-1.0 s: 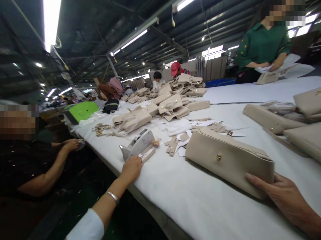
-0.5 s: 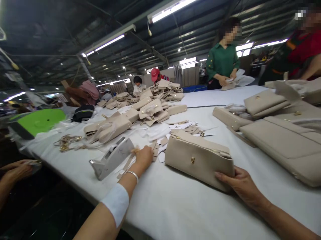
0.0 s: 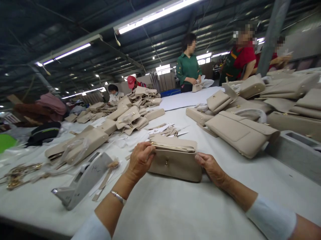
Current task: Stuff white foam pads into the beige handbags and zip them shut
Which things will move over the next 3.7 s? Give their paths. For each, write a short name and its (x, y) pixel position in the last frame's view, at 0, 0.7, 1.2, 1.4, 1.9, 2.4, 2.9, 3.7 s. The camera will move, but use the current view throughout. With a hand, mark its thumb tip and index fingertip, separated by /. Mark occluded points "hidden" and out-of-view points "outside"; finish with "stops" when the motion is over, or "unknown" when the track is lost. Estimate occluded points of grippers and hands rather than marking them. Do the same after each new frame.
beige handbag with gold clasp: (174, 160) (184, 179) (192, 182) (189, 181) (186, 180) (186, 179) (188, 176) (180, 174)
left hand: (152, 152)/(155, 148) (154, 188)/(162, 185) (155, 203)/(159, 198) (153, 204)/(155, 199) (145, 184)/(152, 179) (153, 189)/(158, 182) (167, 184)/(169, 187) (164, 195)/(173, 193)
right hand: (194, 156)/(188, 159) (206, 148)/(210, 157) (155, 182)/(146, 185) (156, 183)/(158, 180) (163, 174)/(167, 173) (221, 172)/(225, 176) (208, 180)/(196, 168) (199, 194)/(199, 194)

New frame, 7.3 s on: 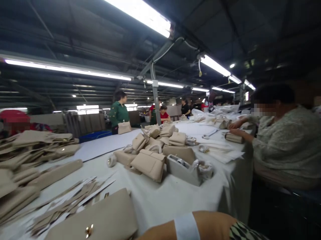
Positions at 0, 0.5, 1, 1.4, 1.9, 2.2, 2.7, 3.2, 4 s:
beige handbag with gold clasp: (93, 221) (93, 221) (93, 221) (92, 233) (104, 215) (102, 224) outside outside outside
white foam pad: hidden hidden outside (144, 190) (136, 207) (135, 214) (146, 191) outside (111, 230)

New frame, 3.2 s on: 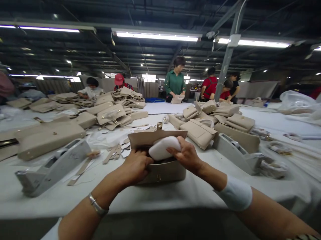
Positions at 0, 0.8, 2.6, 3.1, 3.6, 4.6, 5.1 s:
beige handbag with gold clasp: (160, 162) (156, 159) (157, 155) (163, 162) (164, 169) (166, 170) (169, 167)
white foam pad: (165, 149) (176, 150) (154, 161) (156, 161) (156, 163) (155, 167) (153, 165)
left hand: (147, 171)/(152, 169) (147, 163)/(146, 169) (141, 167)/(148, 166) (151, 171)/(152, 175) (150, 170)/(152, 172) (150, 170)/(151, 172) (148, 172)/(151, 166)
right hand: (168, 148)/(175, 147) (179, 152)/(185, 151) (158, 169)/(157, 158) (158, 168)/(161, 166) unknown

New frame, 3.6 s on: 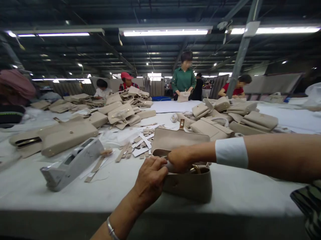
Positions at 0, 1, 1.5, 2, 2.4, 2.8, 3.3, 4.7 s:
beige handbag with gold clasp: (182, 172) (183, 173) (185, 170) (182, 169) (182, 168) (184, 169) (185, 172) (189, 171)
white foam pad: (170, 164) (171, 169) (168, 166) (164, 161) (163, 160) (162, 159) hidden (191, 164)
left hand: (165, 172)/(168, 173) (166, 172)/(167, 173) (163, 173)/(166, 168) (161, 173)/(164, 177) (167, 174)/(169, 177) (168, 175)/(170, 180) (165, 163)/(168, 162) (189, 171)/(187, 171)

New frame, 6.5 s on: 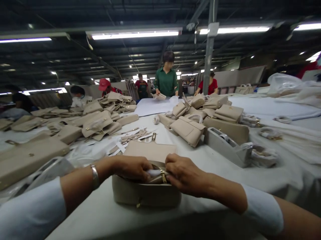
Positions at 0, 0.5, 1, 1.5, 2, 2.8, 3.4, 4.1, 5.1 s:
beige handbag with gold clasp: (148, 180) (150, 177) (152, 177) (152, 178) (151, 183) (147, 184) (144, 186) (146, 169) (145, 187)
white foam pad: (154, 173) (157, 173) (157, 174) (157, 175) (153, 177) (135, 178) (132, 181) hidden (150, 175)
left hand: (148, 182)/(148, 183) (158, 173)/(149, 179) (165, 176)/(152, 179) (156, 176)/(153, 174) (152, 174)/(146, 169) (126, 177)/(128, 175) (113, 180)/(118, 177) (131, 180)/(131, 180) (142, 177)/(140, 176)
right hand: (169, 176)/(172, 177) (171, 175)/(172, 178) (173, 177)/(172, 179) (172, 176)/(173, 178) (171, 176)/(172, 181) (138, 178)/(140, 175) (140, 185)/(144, 178) (139, 182)/(145, 174) (168, 172)/(167, 170)

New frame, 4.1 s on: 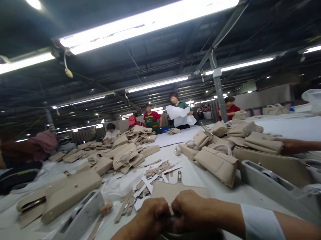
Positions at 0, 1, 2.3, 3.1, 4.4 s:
beige handbag with gold clasp: (181, 213) (185, 238) (176, 225) outside outside
left hand: (166, 226)/(166, 226) (179, 223)/(176, 221) (206, 239)/(203, 224) (200, 223)/(199, 219) (150, 212)/(148, 211)
right hand: (176, 230)/(180, 220) (208, 218)/(206, 217) (199, 227)/(216, 227) unknown

